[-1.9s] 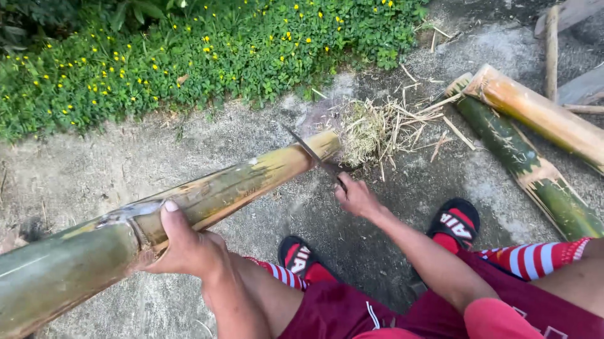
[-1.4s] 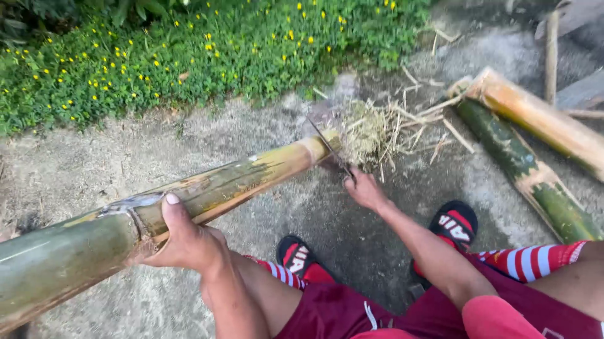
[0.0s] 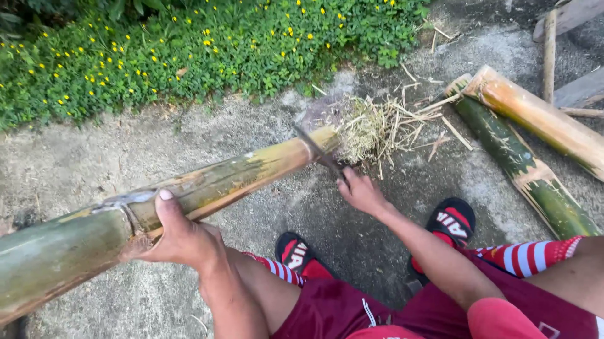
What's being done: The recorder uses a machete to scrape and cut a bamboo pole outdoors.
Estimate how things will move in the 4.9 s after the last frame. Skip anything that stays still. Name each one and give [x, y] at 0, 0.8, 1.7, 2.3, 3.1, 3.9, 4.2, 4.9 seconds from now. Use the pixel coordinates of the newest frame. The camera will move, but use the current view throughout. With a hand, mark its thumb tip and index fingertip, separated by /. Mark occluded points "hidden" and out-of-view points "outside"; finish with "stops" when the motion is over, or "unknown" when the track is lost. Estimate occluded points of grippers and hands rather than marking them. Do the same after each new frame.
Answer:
long bamboo pole: [170, 207] [170, 207] [174, 212] [183, 209] stops
machete: [321, 153] [323, 150] [352, 156] [339, 158] [359, 157] [331, 146] [359, 157] [348, 156]
left hand: [165, 196]/[110, 216] [164, 199]/[113, 215] [175, 209]/[122, 210] [182, 210]/[130, 200] [180, 210]/[122, 207] stops
right hand: [344, 182]/[346, 181] [346, 177]/[348, 172] [360, 178]/[360, 167] [354, 179]/[355, 178] [366, 174]/[367, 173] [356, 176]/[358, 175] [367, 173]/[369, 177] [360, 176]/[362, 177]

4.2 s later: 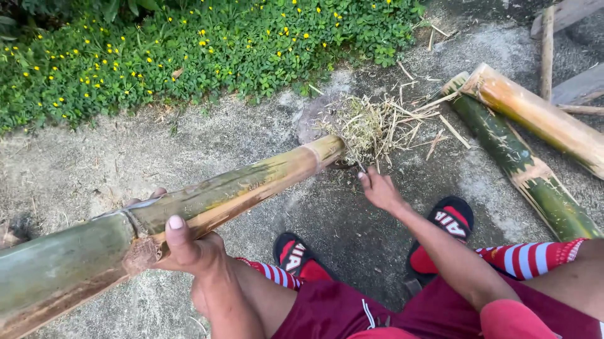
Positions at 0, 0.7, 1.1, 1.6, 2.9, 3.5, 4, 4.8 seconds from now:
machete: [357, 158] [346, 157] [346, 153] [338, 162] [338, 162] [311, 152] [341, 150] [350, 154]
left hand: [175, 222]/[116, 218] [175, 222]/[114, 217] [176, 225]/[118, 215] [173, 223]/[103, 220] [175, 224]/[117, 215] [174, 215]/[120, 218] [174, 213]/[104, 224] [171, 212]/[110, 220]
right hand: [365, 175]/[367, 178] [358, 178]/[360, 178] [358, 176]/[360, 175] [353, 182]/[353, 184] [355, 183]/[355, 181] [338, 188]/[341, 189] [356, 179]/[360, 177] [357, 176]/[358, 179]

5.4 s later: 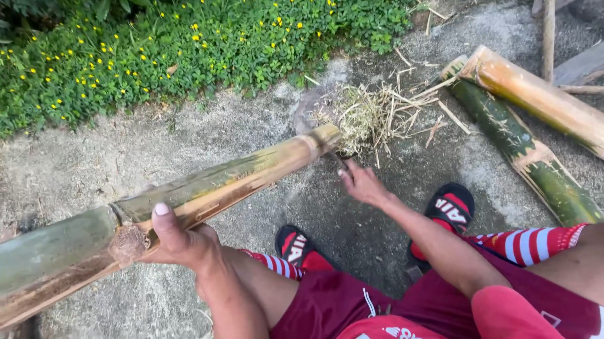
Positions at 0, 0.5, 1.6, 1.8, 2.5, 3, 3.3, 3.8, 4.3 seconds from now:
machete: [328, 149] [324, 146] [304, 142] [305, 143] [323, 139] [332, 143] [337, 143] [313, 150] [343, 136]
left hand: [162, 212]/[103, 220] [159, 210]/[99, 219] [155, 205]/[104, 219] [160, 203]/[109, 220] [162, 206]/[105, 225] [154, 204]/[103, 222] stops
right hand: [343, 172]/[345, 169] [341, 170]/[346, 169] [331, 175]/[334, 174] [333, 176]/[336, 174] [340, 168]/[343, 166] [344, 164]/[346, 165] [346, 164]/[346, 163] [337, 178]/[339, 178] [354, 162]/[360, 164]

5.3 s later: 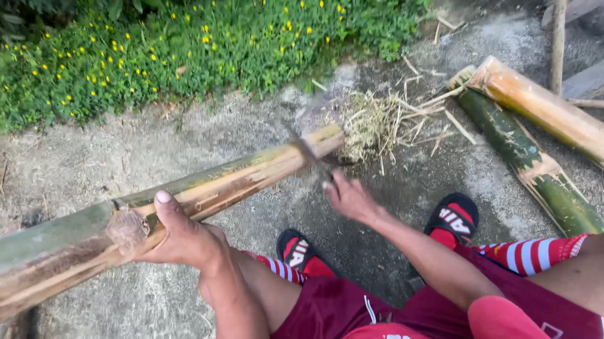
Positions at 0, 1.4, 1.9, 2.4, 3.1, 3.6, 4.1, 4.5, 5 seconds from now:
machete: [311, 155] [321, 151] [325, 145] [340, 150] [329, 151] [307, 152] [347, 139] [362, 152] [384, 138]
pile of bamboo shavings: [372, 125] [372, 125] [372, 125] [372, 125] [372, 125] [372, 125] [372, 125] [372, 125] [403, 122]
left hand: [161, 199]/[111, 227] [160, 198]/[108, 220] [159, 199]/[108, 221] [160, 201]/[106, 222] [159, 200]/[110, 221] [160, 204]/[102, 220] [164, 201]/[115, 217] [169, 214]/[112, 212] [175, 225]/[134, 202]
right hand: [330, 183]/[334, 188] [342, 178]/[343, 179] [343, 169]/[345, 170] [349, 168]/[352, 167] [345, 176]/[347, 178] [340, 181]/[341, 179] [360, 165]/[364, 162] [366, 170]/[368, 163] [385, 171]/[385, 166]

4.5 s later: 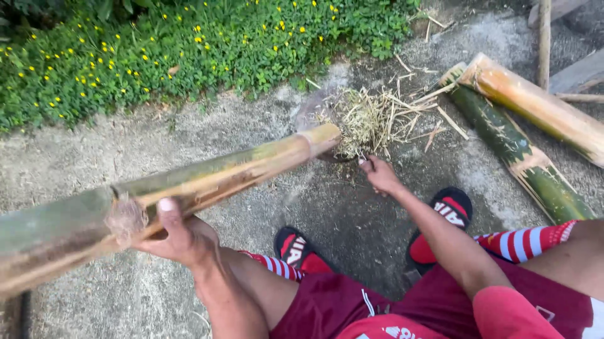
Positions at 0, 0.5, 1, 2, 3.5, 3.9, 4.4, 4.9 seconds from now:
long bamboo pole: [170, 194] [177, 200] [183, 201] [177, 201] [176, 199] [176, 200] [171, 200] [170, 200]
machete: [358, 146] [380, 131] [311, 141] [350, 145] [343, 142] [333, 141] [314, 141] [336, 134]
pile of bamboo shavings: [368, 121] [399, 115] stops
left hand: [167, 205]/[108, 204] [173, 216]/[130, 194] [171, 215]/[129, 196] [176, 211]/[125, 201] [169, 208]/[108, 217] [169, 206]/[116, 207] [168, 201]/[110, 210] [166, 199]/[107, 212]
right hand: [362, 163]/[364, 157] [381, 165]/[381, 160] [339, 172]/[343, 160] [361, 167]/[363, 161] [356, 162]/[355, 154] [347, 166]/[350, 159] [336, 170]/[337, 167] [352, 163]/[355, 159]

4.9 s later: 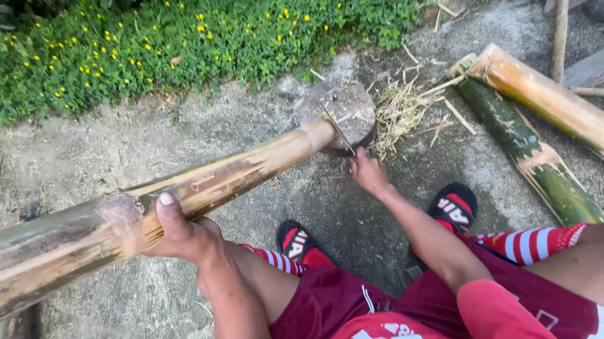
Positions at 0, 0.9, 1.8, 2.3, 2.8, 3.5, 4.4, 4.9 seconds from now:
machete: [339, 131] [347, 141] [314, 136] [322, 138] [318, 145] [329, 139] [320, 131] [317, 132]
left hand: [165, 200]/[108, 211] [163, 197]/[117, 205] [163, 197]/[118, 202] [157, 193]/[115, 203] [163, 198]/[112, 206] [161, 196]/[121, 205] [157, 192]/[112, 209] [153, 191]/[104, 212]
right hand: [355, 161]/[358, 156] [357, 164]/[356, 161] [340, 169]/[342, 158] [336, 168]/[338, 162] [337, 169]/[340, 167] [344, 168]/[345, 162] [338, 162]/[342, 155] [338, 162]/[339, 157]

